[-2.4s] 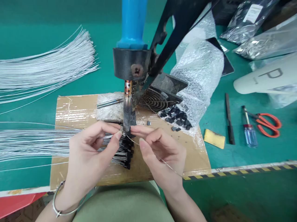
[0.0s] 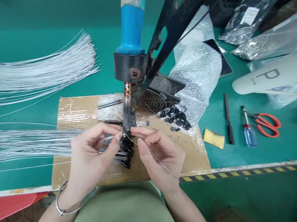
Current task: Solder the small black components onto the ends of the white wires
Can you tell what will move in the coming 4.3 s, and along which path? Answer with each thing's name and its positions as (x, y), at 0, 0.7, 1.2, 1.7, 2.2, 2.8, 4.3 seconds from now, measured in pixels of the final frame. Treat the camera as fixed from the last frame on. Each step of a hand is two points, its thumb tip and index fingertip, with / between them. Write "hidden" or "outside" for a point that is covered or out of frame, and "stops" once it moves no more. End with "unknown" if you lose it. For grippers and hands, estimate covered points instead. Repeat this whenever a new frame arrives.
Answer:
thin silver solder wire: (155, 157) (153, 158) (149, 159) stops
right hand: (137, 142)/(140, 152) (137, 141)/(140, 150) (134, 145)/(137, 152) (134, 144)/(136, 151) stops

